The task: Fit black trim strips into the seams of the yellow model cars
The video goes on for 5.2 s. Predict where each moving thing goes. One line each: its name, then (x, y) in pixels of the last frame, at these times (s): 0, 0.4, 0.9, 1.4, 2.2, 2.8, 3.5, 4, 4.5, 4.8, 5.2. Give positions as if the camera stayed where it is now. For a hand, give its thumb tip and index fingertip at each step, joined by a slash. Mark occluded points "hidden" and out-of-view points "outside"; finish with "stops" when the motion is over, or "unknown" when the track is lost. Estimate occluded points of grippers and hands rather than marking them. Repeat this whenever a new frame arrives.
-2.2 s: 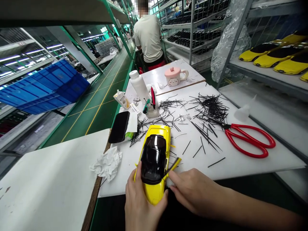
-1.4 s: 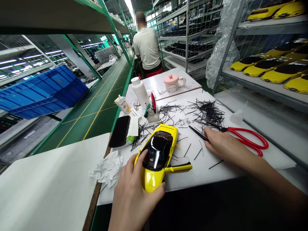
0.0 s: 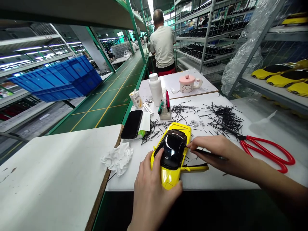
black tweezers: (208, 154) (213, 153) (219, 150) (230, 130) (216, 142) stops
black trim strip: hidden (189, 156) (189, 156) (194, 142) (188, 137) (186, 138) (185, 140) (185, 140) (184, 141) stops
left hand: (172, 180)/(163, 150) (170, 177)/(161, 151) (179, 151)/(192, 142) (182, 147)/(184, 144) (180, 141)/(179, 134) (182, 139)/(180, 134) (186, 143)/(184, 140) (186, 143)/(185, 141) (184, 142)/(182, 139) (184, 142)/(182, 139) (183, 143)/(177, 142)
right hand: (195, 150)/(193, 155) (193, 158)/(195, 161) (199, 156)/(198, 157) (219, 134)/(219, 139) (198, 128)/(197, 130) (188, 133)/(192, 136) (182, 142)/(186, 145) (182, 143)/(185, 145) (185, 141)/(188, 144) stops

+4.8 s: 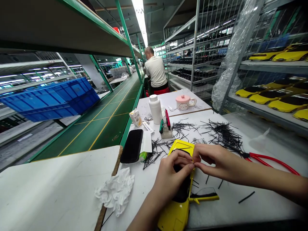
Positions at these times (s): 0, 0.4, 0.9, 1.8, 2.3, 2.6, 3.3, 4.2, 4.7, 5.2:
black trim strip: (194, 164) (194, 164) (199, 169) (195, 169) (198, 175) (197, 178) (192, 182) stops
left hand: (196, 165)/(192, 161) (195, 166)/(188, 165) (200, 172)/(194, 167) (192, 171)/(194, 165) (190, 171)/(195, 158) (189, 170)/(194, 156) (183, 160)/(185, 149) (184, 160)/(186, 151) (184, 160)/(186, 151) (185, 163)/(190, 154)
right hand: (197, 164)/(199, 167) (196, 164)/(198, 168) (204, 166)/(206, 173) (197, 171)/(198, 173) (204, 179)/(201, 182) (202, 179)/(201, 184) (199, 184)/(193, 188) (199, 185)/(191, 189) stops

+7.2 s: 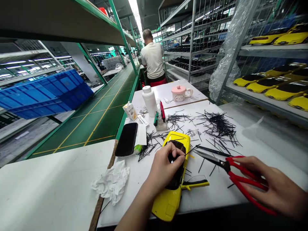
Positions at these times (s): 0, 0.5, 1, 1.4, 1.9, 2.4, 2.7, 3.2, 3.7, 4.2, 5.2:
yellow model car: (172, 175) (172, 175) (172, 176) (172, 176) (172, 176) (173, 174) (172, 175) (170, 172) (170, 172) (170, 173) (173, 159)
red-handled scissors: (236, 172) (229, 177) (228, 177) (227, 177) (255, 154) (248, 155) stops
translucent glue squeeze bottle: (252, 131) (252, 131) (252, 131) (252, 131) (252, 131) (250, 130) (228, 144) (199, 156) (199, 156) (199, 157) (247, 132)
black trim strip: (193, 149) (191, 152) (191, 152) (194, 154) (220, 189) stops
right hand: (239, 182)/(231, 163) (230, 186)/(222, 170) (227, 186)/(224, 170) (226, 184)/(220, 169) (251, 157)/(249, 147) (241, 127)/(244, 123) (212, 141)/(215, 136) (185, 154)/(191, 162) (185, 154)/(191, 161) (184, 156)/(189, 163) (230, 148)/(229, 145)

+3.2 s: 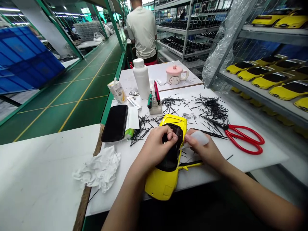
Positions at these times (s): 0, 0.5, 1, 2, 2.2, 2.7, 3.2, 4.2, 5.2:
yellow model car: (167, 156) (168, 156) (167, 156) (171, 142) (167, 134) (168, 156) (168, 159) (169, 156) (169, 155)
black tweezers: (211, 133) (211, 133) (211, 133) (211, 133) (203, 125) (222, 130) (222, 132) (207, 141) (200, 139)
translucent glue squeeze bottle: (199, 138) (198, 138) (198, 138) (242, 115) stops
left hand: (177, 138)/(169, 142) (177, 137)/(169, 141) (177, 138)/(169, 141) (175, 140)/(172, 145) (174, 144)/(168, 145) (181, 144)/(172, 147) (181, 143)/(172, 145) (172, 133)/(167, 135) (173, 133)/(169, 136)
right hand: (184, 136)/(187, 144) (183, 137)/(187, 144) (182, 138)/(185, 145) (222, 130)/(220, 128) (209, 131)/(202, 129) (197, 139)/(196, 138) (198, 139)/(198, 139) (191, 150)/(193, 152) (187, 148)/(188, 148)

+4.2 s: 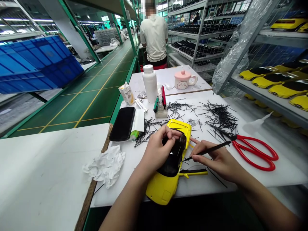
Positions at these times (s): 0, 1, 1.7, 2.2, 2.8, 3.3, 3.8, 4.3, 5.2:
black tweezers: (209, 150) (202, 147) (202, 146) (197, 146) (194, 150) (198, 152) (198, 152) (218, 147) (222, 156)
left hand: (175, 138)/(170, 140) (176, 139)/(172, 141) (176, 138)/(172, 142) (174, 140)/(171, 142) (173, 142)/(173, 143) (173, 144)/(173, 143) (173, 142)/(173, 143) (172, 154)/(179, 149) (164, 190)/(156, 172)
right hand: (193, 157)/(195, 159) (189, 155)/(190, 155) (189, 153)/(191, 154) (185, 154)/(186, 155) (184, 154)/(185, 156) (187, 154)/(190, 156) (187, 153)/(189, 155) (209, 141)/(218, 144) (186, 78)/(189, 87)

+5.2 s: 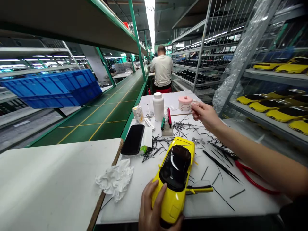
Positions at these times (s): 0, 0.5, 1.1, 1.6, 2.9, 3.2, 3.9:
yellow model car: (175, 175) (176, 170) (176, 171) (175, 172) (172, 164) stops
thin wooden stick: (187, 116) (201, 160) (198, 160) (196, 160) (166, 112) hidden hidden
left hand: (171, 209)/(164, 186) (177, 202)/(165, 182) (177, 203)/(164, 184) (172, 203)/(162, 185) (172, 173)/(172, 158) unknown
right hand: (189, 103)/(192, 110) (209, 146)/(212, 153) (203, 149)/(207, 157) (202, 147)/(207, 154) (164, 121)/(165, 118) (170, 131)/(166, 127) (187, 227)/(171, 191)

